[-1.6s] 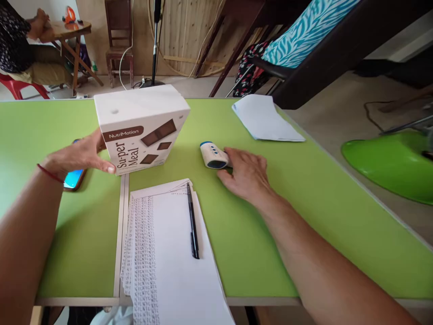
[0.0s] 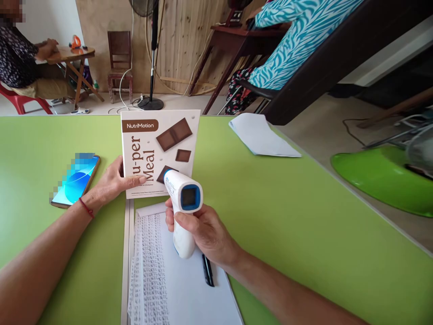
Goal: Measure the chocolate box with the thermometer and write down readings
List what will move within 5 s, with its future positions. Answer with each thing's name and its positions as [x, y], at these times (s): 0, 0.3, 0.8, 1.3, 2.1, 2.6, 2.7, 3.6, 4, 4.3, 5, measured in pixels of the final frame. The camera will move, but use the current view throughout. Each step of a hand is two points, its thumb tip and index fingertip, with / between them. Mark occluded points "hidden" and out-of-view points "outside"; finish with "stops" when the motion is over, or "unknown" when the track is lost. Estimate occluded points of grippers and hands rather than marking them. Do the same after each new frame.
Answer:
white NutriMotion chocolate box: [159, 153] [161, 152] [160, 149] [169, 138] stops
white and blue infrared thermometer: [183, 206] [185, 207] [239, 176] [229, 183] [235, 194] stops
black pen: [207, 269] [207, 269] [207, 269] [207, 269] [241, 213] [257, 218] [262, 218] [220, 214] [220, 214] [220, 214] [223, 218]
left hand: [150, 179]/[143, 161] [148, 185]/[140, 161] [144, 179]/[134, 155] unknown
right hand: [173, 213]/[169, 214] [173, 216]/[178, 222] [237, 190]/[234, 174] [230, 199]/[225, 186] [225, 217]/[235, 199] [215, 207]/[217, 201] [210, 209]/[215, 207] [185, 208]/[192, 214] [185, 208]/[192, 214] [184, 208]/[190, 214] [186, 210]/[187, 211]

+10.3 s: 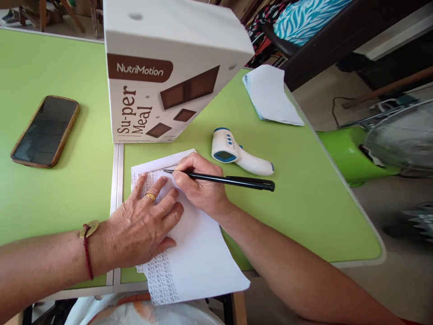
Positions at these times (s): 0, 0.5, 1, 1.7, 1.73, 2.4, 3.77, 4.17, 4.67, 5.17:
white NutriMotion chocolate box: [170, 70] [170, 70] [170, 70] [170, 70] [170, 70] [170, 70] [155, 84] [152, 91] [162, 101] [163, 100]
white and blue infrared thermometer: [237, 153] [237, 153] [237, 153] [237, 153] [237, 153] [237, 153] [222, 146] [231, 148] [195, 169] [197, 171]
black pen: [220, 179] [220, 179] [223, 178] [221, 178] [221, 178] [222, 178] [183, 191] stops
left hand: [174, 240]/[178, 207] [174, 239]/[178, 207] [175, 240]/[178, 207] [175, 240]/[178, 208] [175, 240]/[178, 208] [174, 240]/[178, 208] [134, 134]/[106, 87] [130, 121]/[117, 115] [141, 130]/[127, 125] [143, 133]/[127, 126]
right hand: [176, 172]/[182, 179] [176, 172]/[181, 180] [177, 171]/[183, 179] [177, 171]/[182, 178] [177, 171]/[182, 178] [178, 170]/[184, 178] [234, 167]/[228, 158] [211, 167]/[206, 162] [180, 185]/[172, 187] [184, 184]/[173, 186]

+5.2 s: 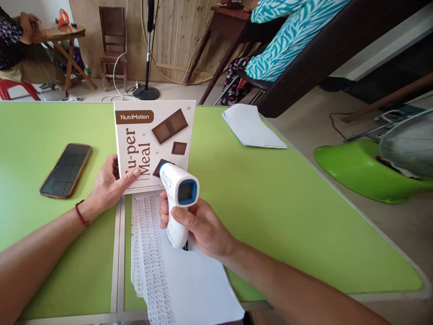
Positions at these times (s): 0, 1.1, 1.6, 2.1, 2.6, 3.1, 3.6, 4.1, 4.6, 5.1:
white NutriMotion chocolate box: [154, 147] [145, 133] [151, 132] stops
white and blue infrared thermometer: [179, 199] [208, 166] [211, 178] stops
black pen: [185, 246] [185, 246] [185, 246] [237, 198] [211, 205] [205, 206] stops
left hand: [141, 169]/[131, 162] [133, 166]/[120, 148] [165, 226]/[166, 229] [163, 259]/[157, 230] [165, 259]/[159, 227] stops
right hand: [172, 209]/[167, 211] [203, 180]/[204, 165] [194, 192]/[184, 195] [196, 190]/[195, 192] [174, 199]/[176, 202] stops

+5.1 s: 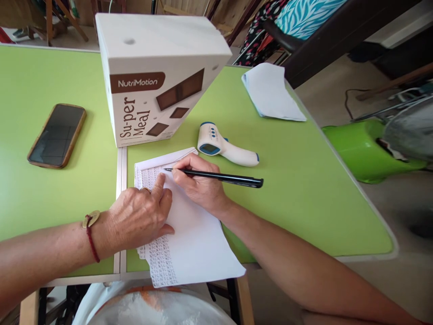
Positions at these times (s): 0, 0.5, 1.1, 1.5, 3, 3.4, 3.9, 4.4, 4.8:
white NutriMotion chocolate box: [158, 82] [158, 82] [158, 82] [158, 82] [151, 85] [143, 82] [163, 100] stops
white and blue infrared thermometer: [223, 146] [223, 146] [223, 146] [223, 146] [211, 141] [230, 131] [189, 161] stops
black pen: [214, 176] [214, 175] [216, 174] [219, 173] [202, 211] stops
left hand: [164, 230]/[158, 199] [165, 230]/[159, 199] [165, 229]/[158, 199] [165, 228]/[159, 198] [140, 138]/[115, 101] [133, 128]/[122, 113] [141, 133]/[135, 121] [142, 133]/[136, 124] [143, 133]/[136, 126]
right hand: [175, 170]/[178, 176] [176, 169]/[179, 176] [178, 168]/[179, 175] [178, 168]/[181, 174] [215, 159]/[215, 144] [206, 155]/[210, 146] [175, 176]/[177, 177] [180, 176]/[173, 179] [181, 176]/[176, 177]

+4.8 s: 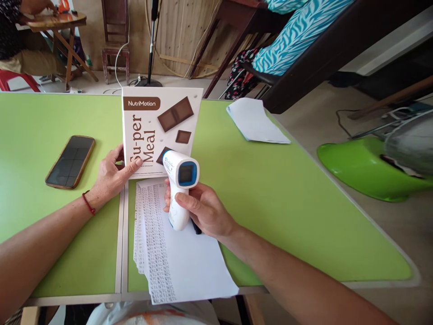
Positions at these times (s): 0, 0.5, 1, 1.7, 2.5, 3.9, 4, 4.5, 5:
white NutriMotion chocolate box: [160, 132] [155, 127] [158, 121] stops
white and blue infrared thermometer: [179, 184] [194, 171] [208, 160] [213, 169] stops
black pen: [196, 227] [196, 227] [196, 227] [197, 191] [207, 194] stops
left hand: [145, 159]/[139, 153] [138, 160]/[115, 133] [136, 160]/[111, 142] [168, 255]/[161, 215] stops
right hand: [176, 195]/[174, 197] [186, 186]/[185, 176] [209, 173]/[212, 169] [190, 189]/[185, 168] [173, 188]/[179, 193] stops

